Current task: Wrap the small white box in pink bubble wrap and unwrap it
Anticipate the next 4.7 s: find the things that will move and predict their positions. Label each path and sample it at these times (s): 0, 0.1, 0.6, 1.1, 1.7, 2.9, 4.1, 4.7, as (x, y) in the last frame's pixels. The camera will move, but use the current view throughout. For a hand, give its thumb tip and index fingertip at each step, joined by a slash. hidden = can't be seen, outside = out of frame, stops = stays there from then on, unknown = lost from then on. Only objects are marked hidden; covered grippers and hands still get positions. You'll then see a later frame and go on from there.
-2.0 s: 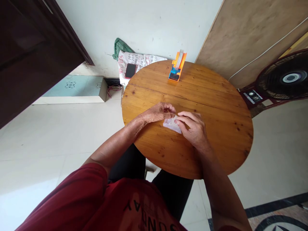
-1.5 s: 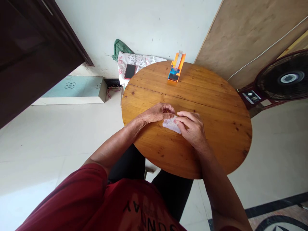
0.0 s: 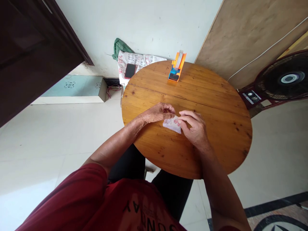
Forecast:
left hand: (174, 117)/(174, 116) (174, 117)/(174, 116) (175, 117)/(174, 116) (175, 117)/(174, 116) (175, 117)/(174, 117) (174, 119)/(176, 115) (177, 123)/(177, 118) (175, 127)/(181, 118)
right hand: (179, 119)/(177, 121) (179, 119)/(177, 120) (181, 119)/(178, 121) (183, 119)/(179, 120) (184, 117)/(180, 118) (184, 117)/(181, 118) (186, 116)/(182, 116) (190, 115)/(187, 116)

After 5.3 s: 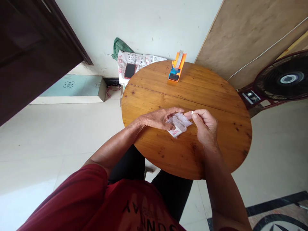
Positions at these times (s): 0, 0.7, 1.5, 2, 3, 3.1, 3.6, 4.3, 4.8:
pink bubble wrap sheet: (179, 124) (178, 125) (179, 125) (179, 126) (175, 124) (176, 124) (174, 120) (177, 120) (178, 116)
small white box with red logo: (175, 131) (171, 133) (171, 131) hidden hidden hidden hidden (166, 128) (167, 127)
left hand: (174, 130)/(185, 116) (178, 132)/(185, 118) (180, 120)/(183, 119) (177, 126)/(178, 125) (173, 119)/(172, 120) (174, 119)/(172, 120) (175, 114)/(172, 116) (170, 107)/(167, 109) (169, 104)/(166, 106)
right hand: (193, 114)/(190, 115) (196, 114)/(193, 115) (198, 113)/(196, 114) (207, 109)/(206, 112) (185, 115)/(184, 114) (186, 114)/(185, 112) (185, 115)/(184, 117) (194, 112)/(193, 116) (195, 111)/(195, 115)

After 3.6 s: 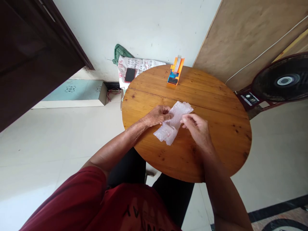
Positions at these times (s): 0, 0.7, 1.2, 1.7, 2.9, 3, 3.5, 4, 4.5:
pink bubble wrap sheet: (173, 123) (176, 123) (177, 119) (177, 120) (178, 114) (179, 113) (179, 113) (174, 117) (172, 118)
small white box with red logo: hidden (165, 131) (167, 130) (167, 128) (173, 123) stops
left hand: (174, 117)/(171, 118) (169, 109)/(167, 112) (168, 107)/(165, 109) (178, 117)/(170, 113) (160, 97)/(157, 97) (165, 102)/(163, 100) (175, 115)/(171, 116) (171, 128)/(167, 131) (168, 137)/(168, 138)
right hand: (184, 118)/(183, 119) (193, 114)/(192, 118) (194, 113)/(194, 117) (190, 114)/(187, 115) (198, 111)/(199, 109) (198, 112)/(200, 109) (194, 113)/(197, 110) (191, 116)/(194, 111) (191, 119)/(191, 120)

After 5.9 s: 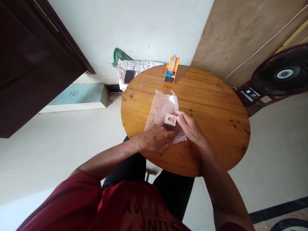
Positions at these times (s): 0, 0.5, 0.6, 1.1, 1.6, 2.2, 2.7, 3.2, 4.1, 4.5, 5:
small white box with red logo: (170, 121) (170, 121) (170, 121) (170, 121) (170, 121) (170, 121) (170, 119) (179, 119) (198, 116) (209, 119) (209, 119)
left hand: (168, 143)/(177, 133) (162, 132)/(167, 132) (162, 130)/(166, 131) (163, 122)/(166, 109) (169, 130)/(167, 106) (171, 129)/(167, 105) (171, 129)/(168, 106) (171, 131)/(171, 108) (176, 140)/(178, 119) stops
right hand: (177, 117)/(173, 112) (183, 119)/(181, 118) (183, 120)/(183, 117) (185, 120)/(184, 120) (184, 120)/(185, 115) (185, 114)/(184, 114) (174, 125)/(173, 111) (179, 123)/(178, 116) (202, 119)/(199, 108) (186, 118)/(182, 114) (188, 116)/(188, 111)

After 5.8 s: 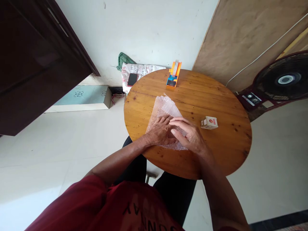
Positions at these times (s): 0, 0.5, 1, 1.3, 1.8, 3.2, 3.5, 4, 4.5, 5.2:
left hand: (176, 141)/(176, 122) (177, 142)/(177, 122) (177, 141)/(177, 121) (177, 142)/(177, 122) (177, 141)/(177, 122) (171, 121)/(169, 111) (172, 121)/(170, 109) (178, 137)/(183, 122) (178, 137)/(183, 121) (165, 114)/(167, 110)
right hand: (174, 129)/(169, 124) (181, 122)/(181, 115) (178, 125)/(174, 124) (181, 124)/(181, 113) (180, 123)/(179, 117) (185, 119)/(185, 116) (185, 118)/(185, 117) (186, 119)/(186, 117) (184, 118)/(184, 110) (184, 118)/(185, 111)

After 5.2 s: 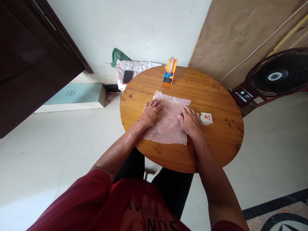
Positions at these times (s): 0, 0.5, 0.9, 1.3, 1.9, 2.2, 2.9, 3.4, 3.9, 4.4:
left hand: (162, 111)/(164, 107) (169, 121)/(172, 113) (171, 132)/(174, 115) (172, 130)/(172, 112) (170, 129)/(172, 112) (170, 124)/(171, 111) (164, 115)/(167, 108) (165, 118)/(168, 113) (166, 120)/(170, 112) (164, 120)/(167, 107)
right hand: (180, 115)/(181, 108) (180, 115)/(182, 108) (180, 115)/(181, 109) (179, 116)/(180, 109) (175, 130)/(174, 115) (176, 132)/(174, 115) (176, 124)/(176, 114) (178, 123)/(176, 115) (178, 118)/(177, 111) (180, 118)/(179, 113)

